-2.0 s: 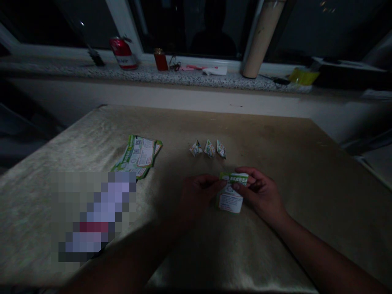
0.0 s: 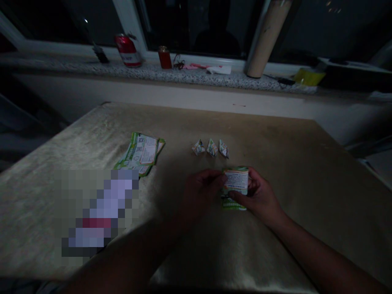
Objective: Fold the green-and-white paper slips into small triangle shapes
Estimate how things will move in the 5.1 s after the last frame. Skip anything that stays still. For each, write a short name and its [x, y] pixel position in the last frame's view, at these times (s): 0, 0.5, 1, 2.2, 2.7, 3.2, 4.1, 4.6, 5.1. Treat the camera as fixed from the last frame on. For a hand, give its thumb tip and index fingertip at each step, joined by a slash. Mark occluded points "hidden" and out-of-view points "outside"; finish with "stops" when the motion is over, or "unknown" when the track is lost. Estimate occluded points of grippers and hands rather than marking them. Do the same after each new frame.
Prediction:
green-and-white printed paper slip: [235, 188] [233, 189] [236, 188] [225, 189] [224, 189] [224, 191] stops
left hand: [227, 177]/[226, 179] [224, 176]/[222, 175] [229, 186]/[228, 181] [216, 184]/[218, 180] [215, 184]/[219, 179] [218, 185]/[220, 184] stops
right hand: [229, 193]/[234, 176] [228, 195]/[233, 179] [230, 191]/[236, 175] [226, 185]/[230, 166] [225, 185]/[230, 167] [225, 185]/[230, 166] [227, 190]/[228, 168] [234, 192]/[233, 172] [235, 193]/[235, 192]

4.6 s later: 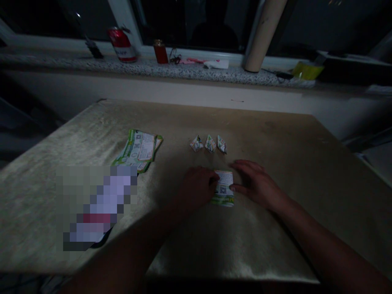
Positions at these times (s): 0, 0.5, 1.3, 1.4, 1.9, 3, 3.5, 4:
green-and-white printed paper slip: [223, 188] [222, 188] [222, 188] [222, 188] [222, 188] [229, 181] stops
left hand: [216, 182]/[218, 182] [217, 182]/[218, 181] [216, 182]/[218, 180] [216, 182]/[218, 180] [217, 184]/[218, 181] [223, 182]/[215, 172] [227, 183]/[224, 175] [226, 182]/[222, 173]
right hand: [232, 186]/[231, 167] [233, 187]/[233, 187] [234, 203]/[232, 190] [234, 204]/[233, 189] [231, 187]/[239, 178] [235, 179]/[236, 164] [232, 184]/[231, 175] [233, 183]/[232, 175]

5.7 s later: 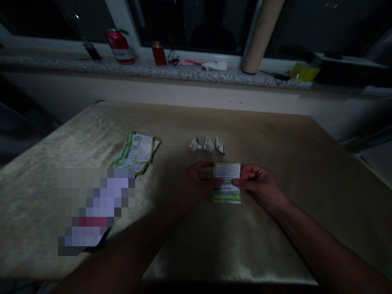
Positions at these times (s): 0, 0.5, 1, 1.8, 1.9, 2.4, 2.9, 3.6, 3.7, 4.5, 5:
green-and-white printed paper slip: [227, 183] [219, 181] [218, 183] [218, 183] [218, 183] [218, 184] [218, 183] [219, 184] [219, 184] [221, 178] [226, 175]
left hand: [225, 181]/[215, 167] [215, 180]/[211, 166] [212, 180]/[214, 167] [212, 180]/[212, 167] [212, 180]/[212, 167] [212, 181]/[212, 166] [212, 180]/[213, 167] [212, 180]/[214, 165] [212, 180]/[214, 165] [220, 177]/[212, 163] [211, 173]/[210, 159]
right hand: [235, 183]/[240, 177] [236, 178]/[240, 168] [224, 181]/[235, 185] [227, 184]/[225, 185] [226, 186]/[225, 186] [226, 193]/[225, 187] [225, 192]/[224, 182] [227, 171]/[230, 163] [228, 168]/[231, 163] [231, 177]/[231, 172] [237, 175]/[235, 169]

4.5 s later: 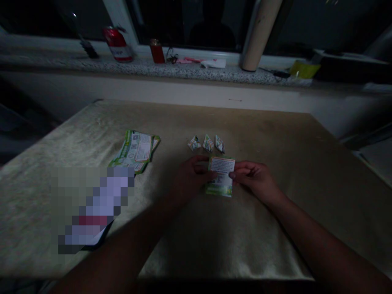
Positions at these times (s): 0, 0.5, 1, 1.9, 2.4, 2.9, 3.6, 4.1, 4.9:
green-and-white printed paper slip: [220, 176] [225, 173] [224, 183] [224, 167] [227, 170] [221, 182] [222, 186] stops
left hand: [219, 175]/[211, 162] [210, 172]/[209, 157] [211, 188]/[228, 179] [219, 181]/[222, 185] [210, 174]/[213, 182] [222, 188]/[222, 177] [222, 184]/[223, 181] stops
right hand: [230, 175]/[230, 170] [236, 173]/[234, 167] [236, 178]/[231, 164] [238, 177]/[237, 178] [239, 176]/[240, 176] [228, 192]/[229, 193] [228, 190]/[227, 186] [230, 189]/[231, 186] [232, 187]/[234, 187]

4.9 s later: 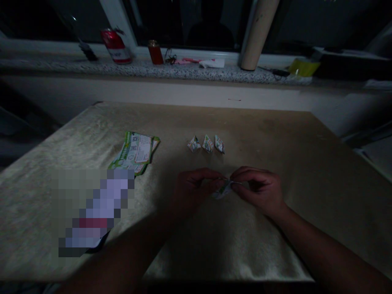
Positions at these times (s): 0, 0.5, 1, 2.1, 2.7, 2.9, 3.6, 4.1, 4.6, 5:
left hand: [223, 183]/[224, 181] [222, 182]/[224, 180] [221, 181]/[222, 179] [221, 181]/[221, 179] [221, 181]/[220, 179] [221, 181]/[221, 179] [216, 179]/[214, 184] [218, 179]/[216, 178] stops
right hand: [232, 187]/[234, 187] [232, 187]/[234, 187] [232, 188]/[234, 189] [232, 187]/[234, 186] [232, 187]/[235, 187] [233, 187]/[235, 187] [226, 181]/[225, 179] [234, 179]/[237, 175] stops

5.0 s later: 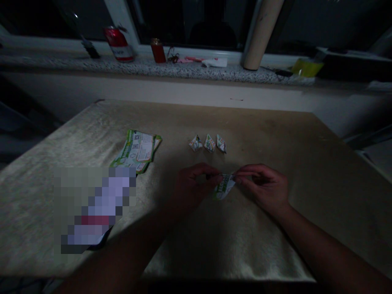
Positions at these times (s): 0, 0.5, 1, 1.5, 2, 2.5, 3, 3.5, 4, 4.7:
left hand: [220, 178]/[219, 178] [220, 178]/[219, 178] [220, 178]/[220, 177] [220, 178]/[221, 178] [221, 179]/[220, 174] [221, 179]/[219, 179] [222, 180]/[220, 181] [228, 189]/[229, 188] [224, 185]/[223, 185] [228, 189]/[227, 190]
right hand: [236, 179]/[241, 173] [236, 179]/[241, 173] [236, 179]/[241, 176] [233, 183]/[234, 178] [233, 184]/[234, 181] [233, 185]/[233, 182] [232, 182]/[231, 182] [234, 189]/[232, 188] [241, 186]/[238, 187] [234, 190]/[231, 188]

